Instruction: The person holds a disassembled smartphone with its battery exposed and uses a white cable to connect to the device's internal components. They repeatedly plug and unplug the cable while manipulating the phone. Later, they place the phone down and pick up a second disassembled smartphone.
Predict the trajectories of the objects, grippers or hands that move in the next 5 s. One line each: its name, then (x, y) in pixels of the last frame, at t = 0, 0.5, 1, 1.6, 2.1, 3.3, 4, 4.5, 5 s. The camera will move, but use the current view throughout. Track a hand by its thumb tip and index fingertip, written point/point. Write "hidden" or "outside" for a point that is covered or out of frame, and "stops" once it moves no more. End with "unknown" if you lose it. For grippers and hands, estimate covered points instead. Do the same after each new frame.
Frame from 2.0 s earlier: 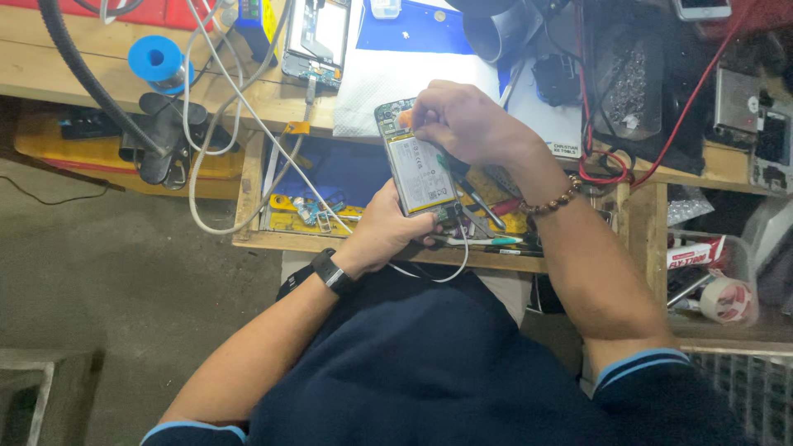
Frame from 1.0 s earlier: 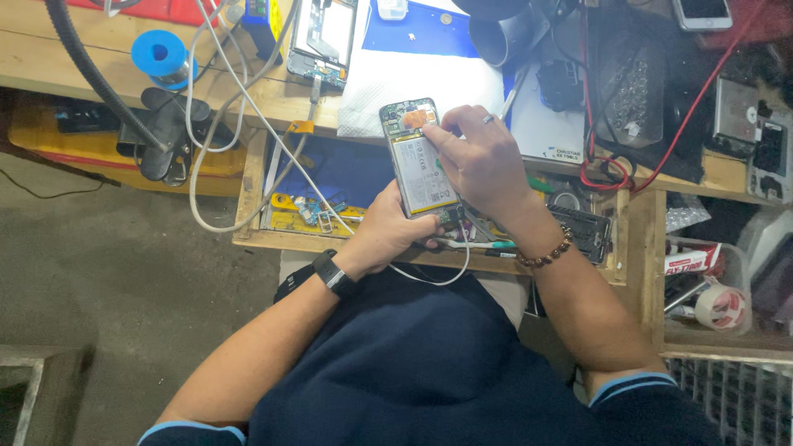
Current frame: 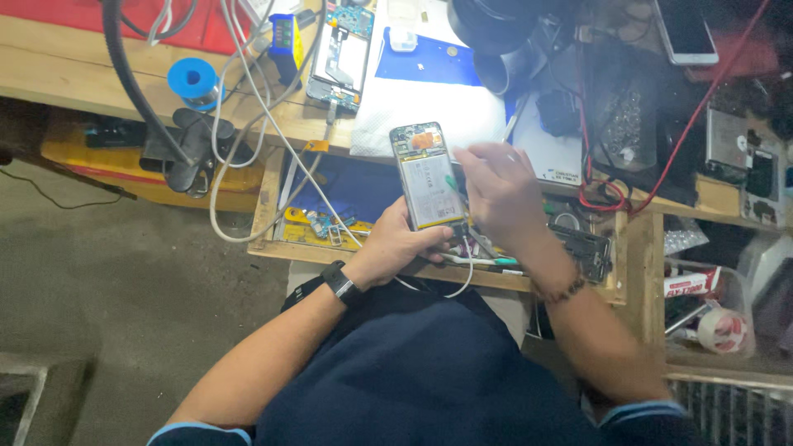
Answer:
opened smartphone with exposed silver battery: (429, 182) (445, 172) (452, 166) (435, 164) (434, 166) (444, 181) (443, 179) (438, 181) (433, 180)
white charging cable: (451, 295) (471, 290) (476, 282) (477, 294) (473, 297) (484, 316) (482, 314) (477, 316) (474, 317)
left hand: (445, 230)/(443, 206) (463, 220)/(464, 210) (469, 213)/(473, 201) (455, 212)/(459, 208) (454, 214)/(458, 209) (467, 227)/(470, 229) (468, 228)/(470, 232) (463, 230)/(465, 233) (453, 232)/(457, 233)
right hand: (468, 172)/(458, 153) (476, 246)/(487, 228) (496, 231)/(508, 217) (471, 245)/(475, 235) (468, 244)/(474, 234) (475, 253)/(480, 248) (472, 253)/(477, 250) (470, 254)/(476, 251) (464, 256)/(470, 255)

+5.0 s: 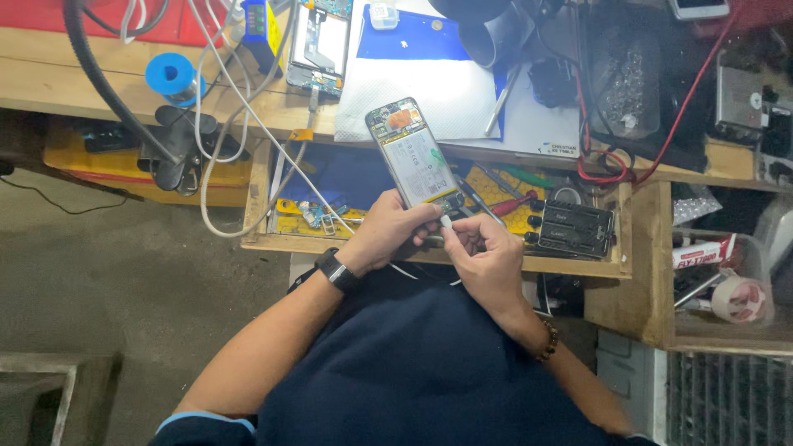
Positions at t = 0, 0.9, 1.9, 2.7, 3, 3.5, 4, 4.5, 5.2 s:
opened smartphone with exposed silver battery: (415, 160) (412, 161) (413, 162) (410, 161) (404, 160) (400, 157) (395, 169) (400, 171) (398, 178)
white charging cable: (455, 284) (453, 281) (454, 280) (451, 280) (447, 281) (429, 273) stops
left hand: (436, 208)/(441, 210) (434, 208)/(440, 210) (436, 212)/(441, 214) (433, 211)/(437, 212) (430, 210)/(435, 210) (428, 205)/(426, 188) (380, 176)/(383, 159) (381, 173)/(383, 158) (364, 167)/(372, 157)
right hand: (446, 230)/(452, 229) (439, 229)/(448, 229) (442, 228)/(451, 224) (440, 227)/(446, 223) (449, 215)/(446, 215) (450, 197)/(444, 195) (443, 212)/(443, 202) stops

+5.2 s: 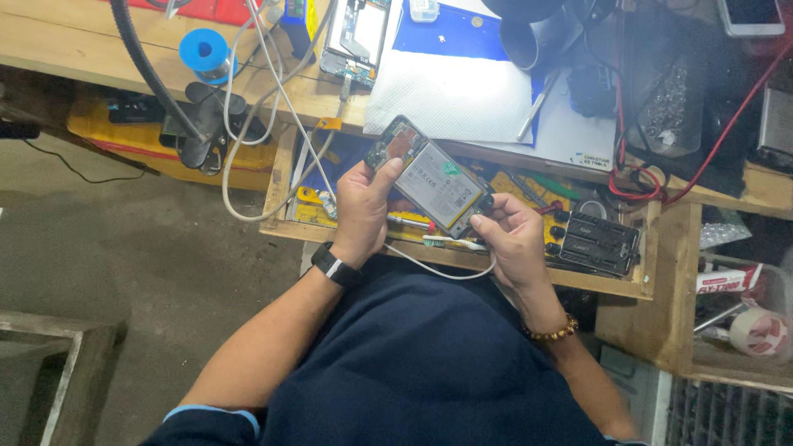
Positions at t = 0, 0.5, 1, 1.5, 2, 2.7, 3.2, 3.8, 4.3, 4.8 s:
left hand: (396, 163)/(405, 153) (398, 161)/(406, 148) (400, 163)/(403, 151) (396, 165)/(401, 152) (397, 170)/(399, 150) (395, 166)/(398, 154) (401, 163)/(380, 140) (398, 165)/(387, 149) (398, 167)/(389, 151) (400, 163)/(383, 140)

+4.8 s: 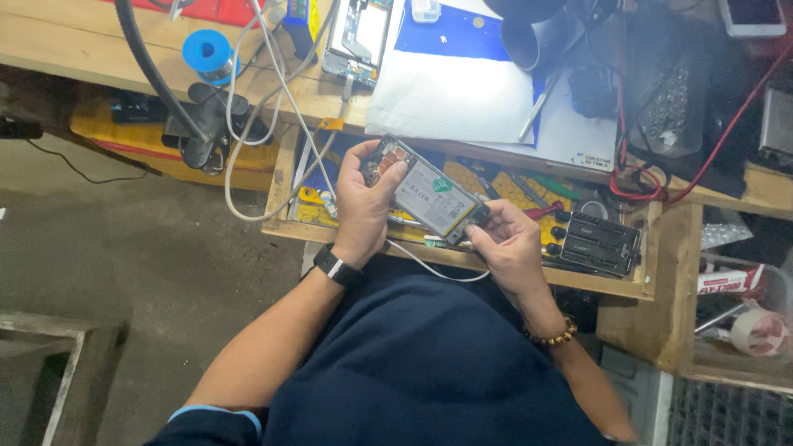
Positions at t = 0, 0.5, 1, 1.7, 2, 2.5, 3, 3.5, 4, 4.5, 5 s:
opened smartphone with exposed silver battery: (426, 191) (425, 170) (418, 164) (416, 163) (413, 162) (393, 158) stops
left hand: (401, 166)/(384, 143) (451, 218)/(453, 198) (450, 213)/(452, 195) (451, 212)/(452, 192) (445, 209)/(449, 191) (434, 202)/(434, 186) (433, 203)/(434, 186) (428, 197)/(430, 186) (431, 201)/(433, 188) stops
right hand: (468, 227)/(470, 215) (469, 217)/(471, 205) (462, 213)/(464, 201) (460, 213)/(461, 201) (459, 213)/(457, 198) (454, 219)/(459, 205) stops

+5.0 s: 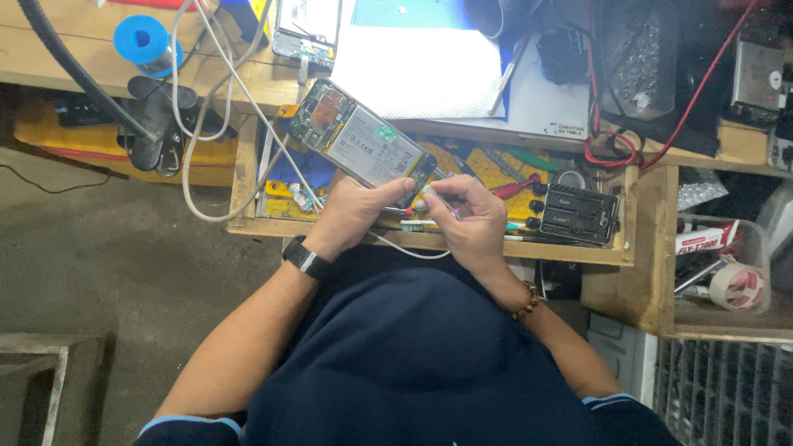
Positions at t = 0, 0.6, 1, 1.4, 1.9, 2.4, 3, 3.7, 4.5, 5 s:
right hand: (429, 198)/(434, 187) (426, 199)/(429, 189) (440, 186)/(437, 174) (433, 170)/(424, 161) (427, 165)/(423, 161) stops

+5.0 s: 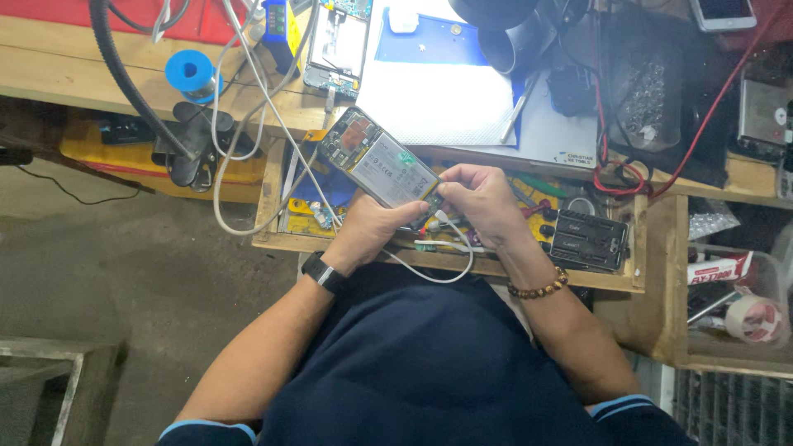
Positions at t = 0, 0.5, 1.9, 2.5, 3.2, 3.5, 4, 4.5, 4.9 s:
opened smartphone with exposed silver battery: (382, 166) (384, 166) (385, 164) (395, 149) (404, 143) stops
left hand: (423, 207)/(424, 190) (422, 207)/(424, 190) (422, 207)/(424, 188) (422, 199)/(413, 170) (422, 198)/(424, 190) (421, 195)/(427, 194) stops

